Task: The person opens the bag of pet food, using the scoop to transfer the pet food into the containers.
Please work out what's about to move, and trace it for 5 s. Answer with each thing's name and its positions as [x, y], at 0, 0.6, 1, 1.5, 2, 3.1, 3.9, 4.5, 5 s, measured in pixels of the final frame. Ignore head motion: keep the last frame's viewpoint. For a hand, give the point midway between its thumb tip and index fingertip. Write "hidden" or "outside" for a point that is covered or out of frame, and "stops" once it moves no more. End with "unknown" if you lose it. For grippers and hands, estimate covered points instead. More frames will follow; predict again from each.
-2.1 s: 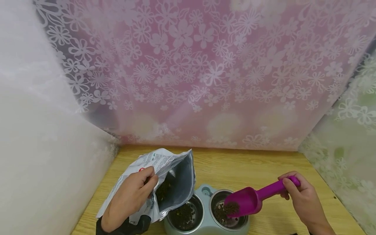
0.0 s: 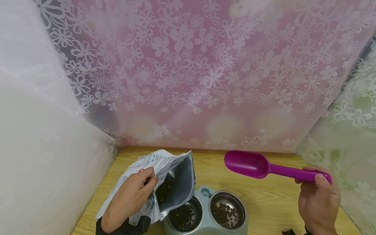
magenta plastic scoop: [270, 168] [246, 176] [198, 184] [172, 191] [176, 190] [176, 189] [193, 181] [203, 179] [212, 179]
right hand: [315, 171] [291, 165] [229, 171] [182, 192] [186, 185] [193, 180] [217, 171] [233, 165] [244, 164]

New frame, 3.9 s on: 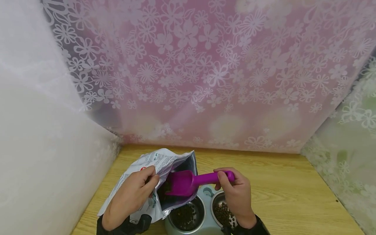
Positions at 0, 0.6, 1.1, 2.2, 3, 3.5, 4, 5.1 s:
magenta plastic scoop: [195, 181] [205, 179] [214, 180] [273, 201] [270, 197] [238, 178] [226, 174] [219, 186]
right hand: [220, 171] [236, 166] [248, 165] [305, 184] [295, 190] [252, 173] [238, 173] [224, 196]

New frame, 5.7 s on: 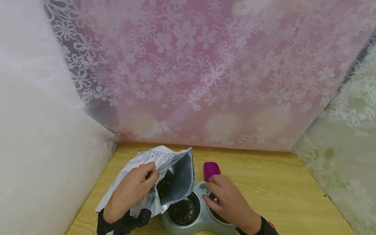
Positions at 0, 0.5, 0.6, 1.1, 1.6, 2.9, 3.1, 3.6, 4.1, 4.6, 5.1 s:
teal and white pet food bag: [152, 181] [151, 182] [150, 181] [142, 174] [141, 175] [137, 179] [137, 179] [138, 179] [139, 178] [140, 176] [137, 178]
left hand: [158, 176] [160, 178] [157, 179] [145, 178] [141, 182] [133, 185] [134, 184] [138, 181] [139, 179] stops
right hand: [203, 192] [167, 200] [164, 196] [146, 176] [144, 173] [140, 175] [140, 175] [144, 172] [148, 166] [148, 163] [142, 169]

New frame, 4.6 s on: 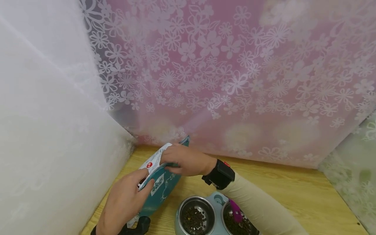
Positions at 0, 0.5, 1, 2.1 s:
left hand: [156, 181] [154, 183] [155, 184] [147, 176]
right hand: [165, 169] [159, 174] [176, 164] [176, 140]

